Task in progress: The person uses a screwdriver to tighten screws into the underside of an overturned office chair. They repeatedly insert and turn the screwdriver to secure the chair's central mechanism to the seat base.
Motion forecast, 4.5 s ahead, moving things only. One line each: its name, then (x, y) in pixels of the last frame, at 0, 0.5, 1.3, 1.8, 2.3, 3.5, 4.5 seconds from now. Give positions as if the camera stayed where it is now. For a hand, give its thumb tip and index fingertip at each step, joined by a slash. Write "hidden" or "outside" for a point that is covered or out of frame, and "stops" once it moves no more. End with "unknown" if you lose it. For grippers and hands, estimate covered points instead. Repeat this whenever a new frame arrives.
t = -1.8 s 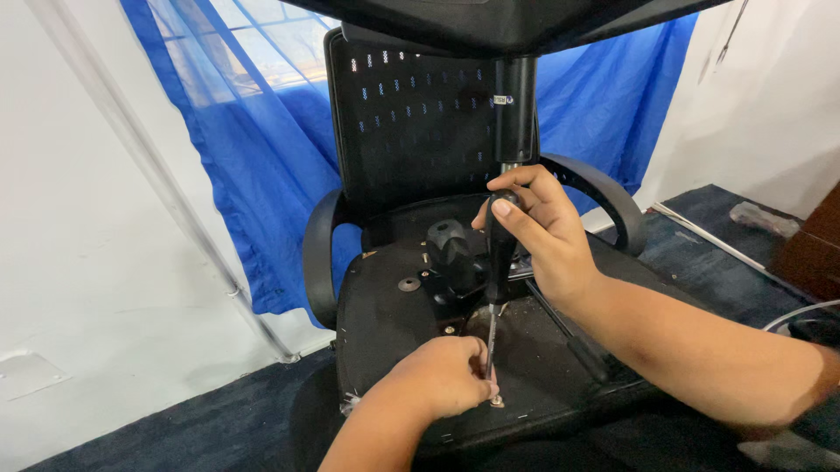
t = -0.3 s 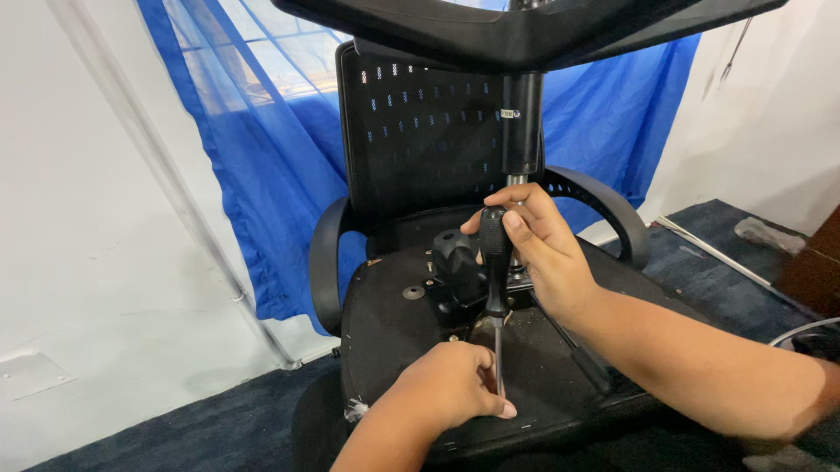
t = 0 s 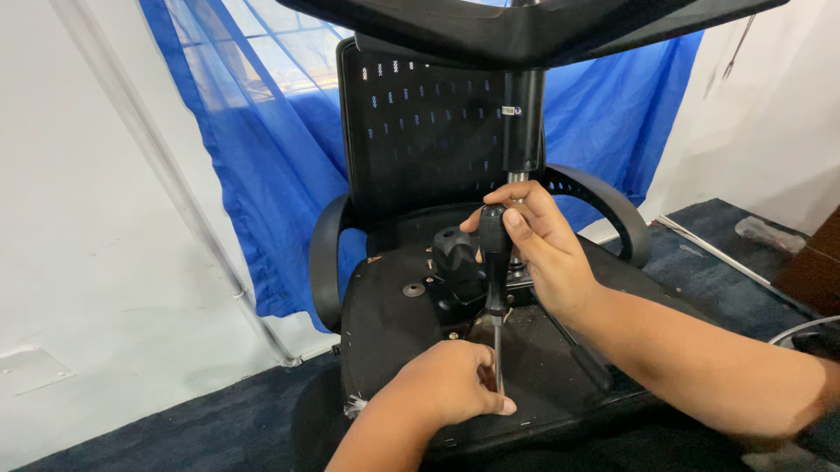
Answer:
black-handled screwdriver: (496, 285) (484, 289) (485, 288) (479, 290) (483, 287) (483, 279) (486, 281)
left hand: (509, 415)/(493, 396) (508, 418)/(493, 397) (510, 415)/(492, 396) (512, 417)/(489, 396) (526, 374)/(497, 376) (486, 273)/(489, 263) (473, 275)/(495, 267)
right hand: (512, 210)/(489, 202) (472, 255)/(468, 206) (469, 254)/(469, 205) (471, 250)/(460, 207) (470, 253)/(465, 204) (478, 237)/(447, 214) (477, 241)/(455, 228)

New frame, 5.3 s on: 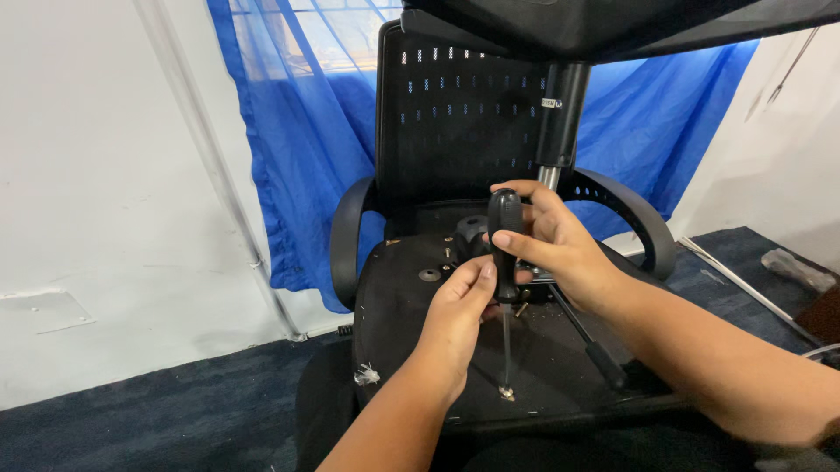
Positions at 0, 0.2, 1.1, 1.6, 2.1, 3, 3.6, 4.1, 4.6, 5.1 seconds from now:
left hand: (490, 263)/(516, 262) (506, 265)/(508, 259) (494, 264)/(519, 274) (491, 263)/(519, 271) (522, 279)/(511, 270) (505, 269)/(521, 278) (521, 278)/(513, 270) (513, 271)/(512, 266) (517, 268)/(520, 261) (523, 271)/(521, 267)
right hand: (503, 239)/(499, 195) (501, 236)/(499, 202) (500, 236)/(488, 200) (500, 240)/(488, 203) (504, 224)/(493, 188) (520, 211)/(496, 194) (519, 207)/(490, 206) stops

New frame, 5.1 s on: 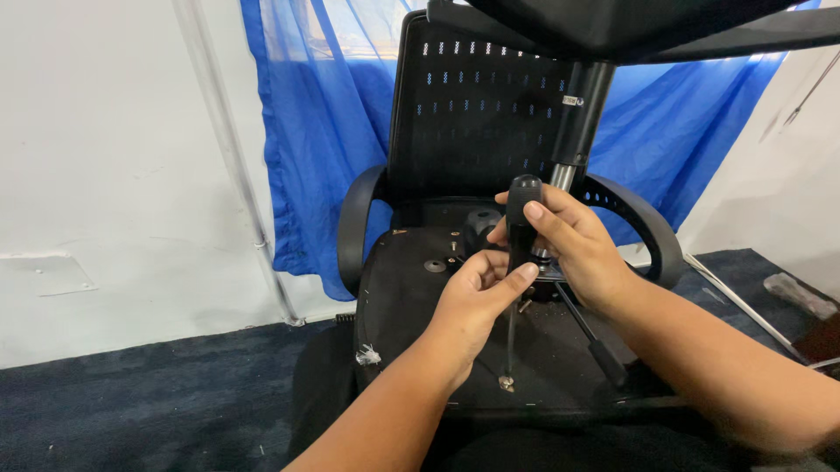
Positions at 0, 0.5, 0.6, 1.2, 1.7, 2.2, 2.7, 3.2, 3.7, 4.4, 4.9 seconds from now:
left hand: (532, 266)/(529, 263) (503, 248)/(532, 268) (503, 252)/(537, 268) (514, 257)/(535, 268) (509, 260)/(538, 274) (511, 260)/(533, 272) (516, 261)/(540, 274) (512, 261)/(542, 274) (502, 255)/(540, 272) (511, 260)/(539, 273) (538, 279)/(521, 272)
right hand: (532, 203)/(502, 202) (521, 217)/(503, 200) (519, 217)/(501, 197) (514, 222)/(506, 187) stops

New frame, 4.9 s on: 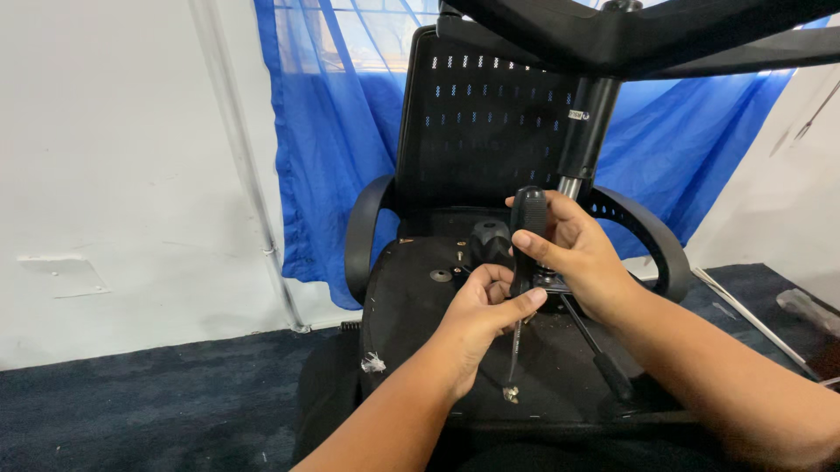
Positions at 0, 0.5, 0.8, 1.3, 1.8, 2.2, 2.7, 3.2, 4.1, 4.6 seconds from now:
left hand: (542, 290)/(525, 282) (512, 267)/(525, 268) (503, 258)/(527, 269) (512, 267)/(522, 268) (516, 265)/(526, 269) (531, 271)/(527, 280) (507, 267)/(524, 278) (491, 267)/(520, 281) (504, 264)/(543, 278) (547, 348)/(546, 315)

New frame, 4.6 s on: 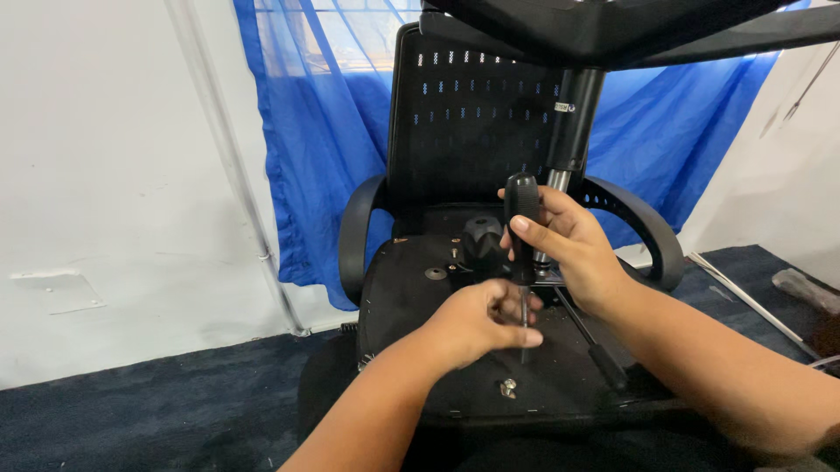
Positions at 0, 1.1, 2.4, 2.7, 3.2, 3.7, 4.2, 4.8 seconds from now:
black-handled screwdriver: (522, 258) (526, 247) (517, 265) (512, 265) (498, 263) stops
left hand: (542, 341)/(541, 308) (508, 381)/(505, 363) (521, 392)/(514, 386) (523, 388)/(516, 387) (521, 300)/(499, 279) (507, 278)/(510, 265) (503, 282)/(500, 275) (500, 282)/(507, 270)
right hand: (517, 221)/(502, 195) (535, 202)/(520, 187) (507, 229)/(501, 201) (514, 231)/(496, 204) (499, 260)/(480, 218) (510, 238)/(481, 224) (526, 217)/(480, 226) (512, 233)/(485, 225)

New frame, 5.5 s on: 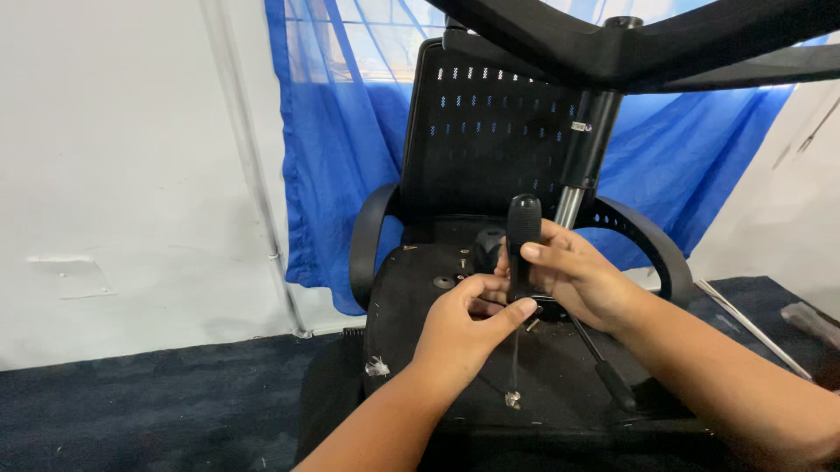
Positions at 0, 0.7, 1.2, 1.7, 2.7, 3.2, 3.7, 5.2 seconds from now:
left hand: (527, 309)/(518, 295) (518, 292)/(513, 283) (520, 299)/(516, 282) (514, 290)/(517, 283) (522, 296)/(527, 286) (521, 295)/(519, 288) (527, 314)/(522, 287) (527, 406)/(524, 390)
right hand: (527, 247)/(508, 243) (507, 268)/(487, 246) (507, 274)/(489, 250) (505, 273)/(486, 262) (509, 276)/(492, 244) (509, 277)/(489, 250) (516, 275)/(495, 249) (511, 292)/(502, 259)

